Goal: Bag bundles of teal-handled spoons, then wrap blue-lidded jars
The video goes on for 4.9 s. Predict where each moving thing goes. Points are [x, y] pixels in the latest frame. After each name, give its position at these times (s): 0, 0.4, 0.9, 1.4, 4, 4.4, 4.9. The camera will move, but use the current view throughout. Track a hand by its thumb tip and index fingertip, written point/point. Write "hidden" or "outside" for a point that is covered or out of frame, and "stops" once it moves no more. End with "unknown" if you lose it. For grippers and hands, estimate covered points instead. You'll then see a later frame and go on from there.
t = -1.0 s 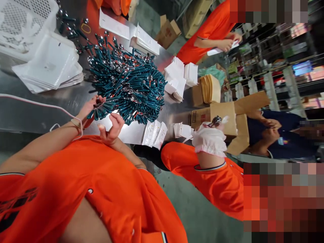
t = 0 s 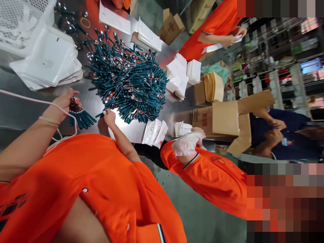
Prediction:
bundle of teal-handled spoons: [91, 115] [85, 120] [91, 122] [91, 121] [99, 122] [97, 121] [94, 118]
white plastic packaging bag: hidden hidden hidden hidden [65, 115] [64, 118] [63, 124]
right hand: [103, 113]/[103, 112] [110, 120]/[114, 118] [113, 120]/[111, 118] [96, 117]/[96, 119] [100, 131]/[102, 129] [105, 129]/[105, 126] [104, 119]/[101, 120]

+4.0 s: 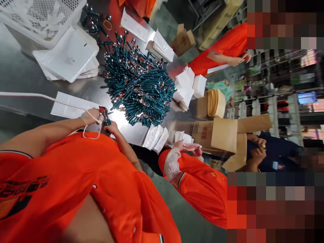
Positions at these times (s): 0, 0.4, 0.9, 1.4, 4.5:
bundle of teal-handled spoons: [105, 119] [103, 118] [100, 115] [100, 113] hidden
white plastic packaging bag: [73, 107] [72, 110] [71, 115] [82, 119] [100, 113]
left hand: [100, 118]/[97, 118] [92, 113]/[93, 113] [94, 106]/[92, 105] [106, 106]/[101, 111] [96, 98]/[95, 96]
right hand: [104, 128]/[106, 127] [109, 127]/[109, 124] [110, 117]/[107, 118] [102, 113]/[100, 114] [113, 109]/[114, 108]

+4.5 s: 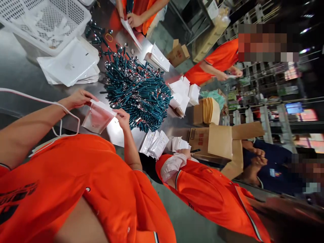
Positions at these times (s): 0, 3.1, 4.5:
white plastic packaging bag: [98, 117] [171, 77] [171, 77]
left hand: [95, 102]/[95, 100] [83, 89]/[87, 78] [90, 108]/[93, 95]
right hand: [112, 113]/[112, 112] [113, 117]/[112, 116] [114, 127]/[114, 126]

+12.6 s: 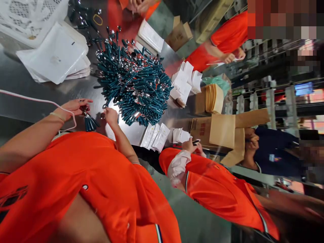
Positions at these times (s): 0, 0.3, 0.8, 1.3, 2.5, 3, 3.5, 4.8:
bundle of teal-handled spoons: [89, 119] [87, 120] [85, 120] [92, 119] hidden [99, 105] [101, 105] [100, 113]
right hand: [104, 110]/[102, 112] [105, 105]/[103, 107] [118, 118]/[119, 118] [99, 118]/[98, 119] [113, 102]/[112, 103] [92, 108]/[97, 105] [99, 111]/[97, 108] [91, 124]/[97, 122]

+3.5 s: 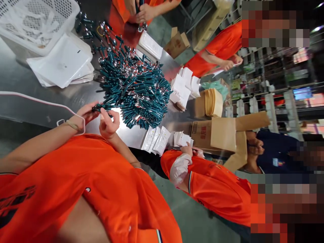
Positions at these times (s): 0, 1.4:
bundle of teal-handled spoons: [103, 108] [102, 116]
right hand: [101, 114]/[99, 111] [93, 126]/[98, 125]

